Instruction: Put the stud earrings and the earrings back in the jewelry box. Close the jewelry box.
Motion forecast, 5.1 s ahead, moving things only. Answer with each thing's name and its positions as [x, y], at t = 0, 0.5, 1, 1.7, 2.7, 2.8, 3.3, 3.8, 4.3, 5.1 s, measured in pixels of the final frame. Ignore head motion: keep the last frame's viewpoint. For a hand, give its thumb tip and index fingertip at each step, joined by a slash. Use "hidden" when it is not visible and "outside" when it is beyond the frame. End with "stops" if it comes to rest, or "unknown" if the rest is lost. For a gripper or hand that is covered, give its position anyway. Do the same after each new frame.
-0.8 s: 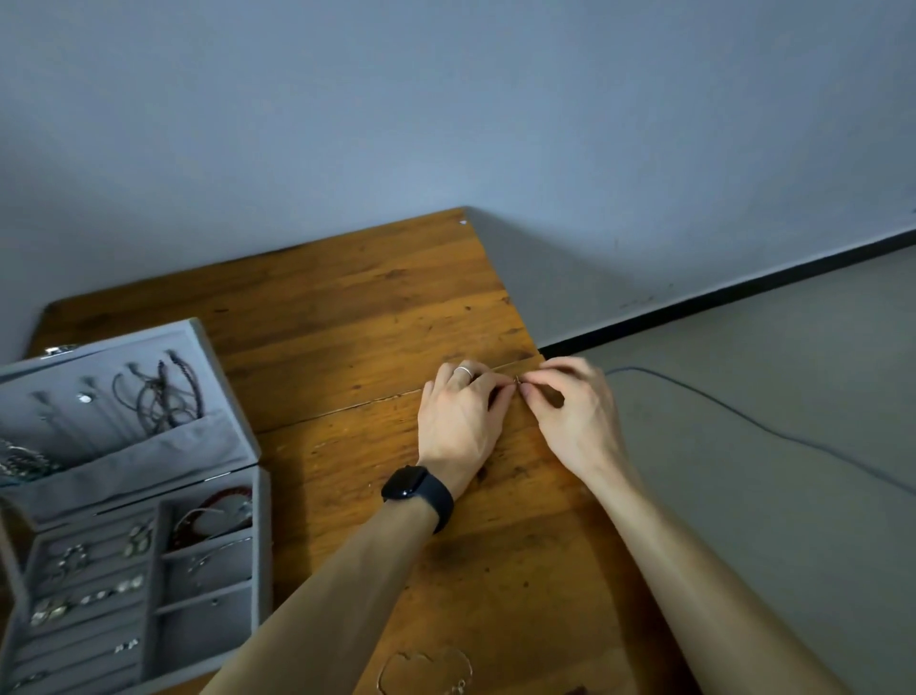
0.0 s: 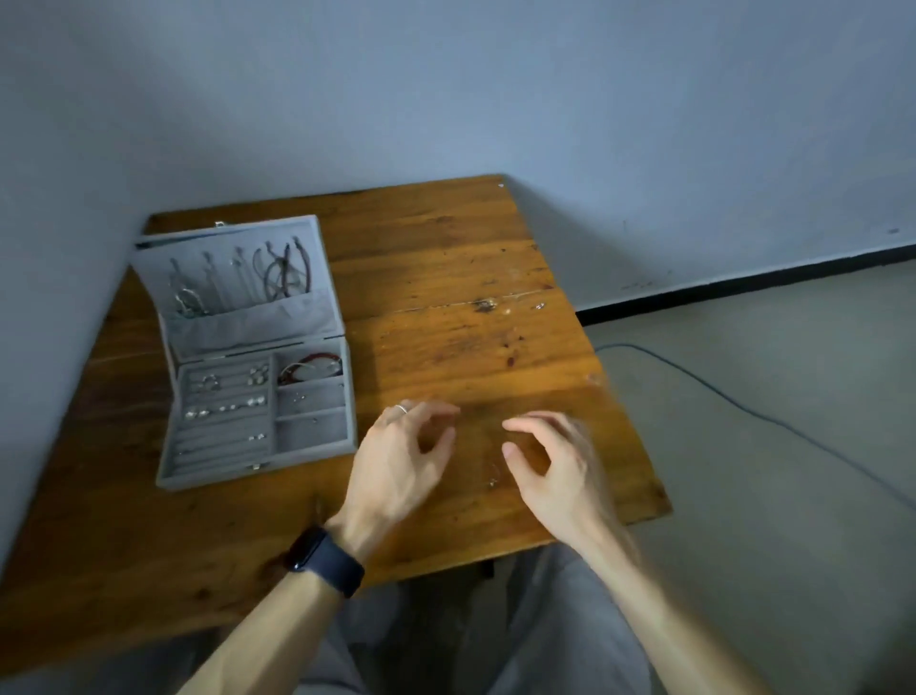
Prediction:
thin silver chain bracelet: [487, 467] [487, 467] [485, 517] hidden [549, 329] [548, 328] [547, 327] hidden hidden hidden
left hand: [453, 429]/[458, 410] [424, 495]/[417, 442] [430, 489]/[425, 439] [565, 354]/[566, 346] [536, 326]/[535, 330] [536, 323]/[535, 327] [534, 315]/[528, 318] [453, 379]/[452, 339] [240, 457]/[164, 401] [239, 479]/[148, 424]
right hand: [510, 448]/[509, 428] [486, 535]/[496, 495] [507, 560]/[506, 550] [560, 324]/[553, 323] [565, 318]/[562, 317] [563, 317]/[562, 317] [565, 318]/[564, 311] [515, 375]/[506, 363] [309, 351]/[309, 316] [200, 251]/[229, 239]

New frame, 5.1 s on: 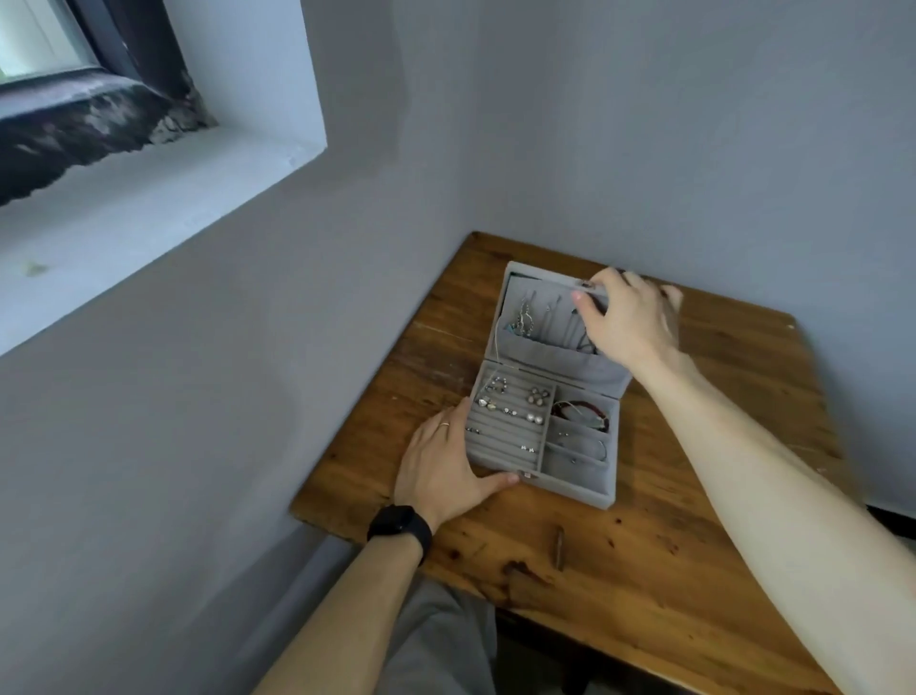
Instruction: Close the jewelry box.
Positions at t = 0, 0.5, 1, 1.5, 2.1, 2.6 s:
gray jewelry box: [558, 384] [532, 421] [544, 425] stops
left hand: [522, 474]/[466, 391] [519, 474]/[449, 384] [501, 469]/[479, 410] [493, 450]/[481, 413] [496, 450]/[482, 415] [554, 414]/[548, 372]
right hand: [582, 289]/[596, 287] [555, 432]/[570, 421] [552, 480]/[555, 451] [550, 458]/[560, 462] [534, 484]/[555, 459] [560, 490]/[557, 456]

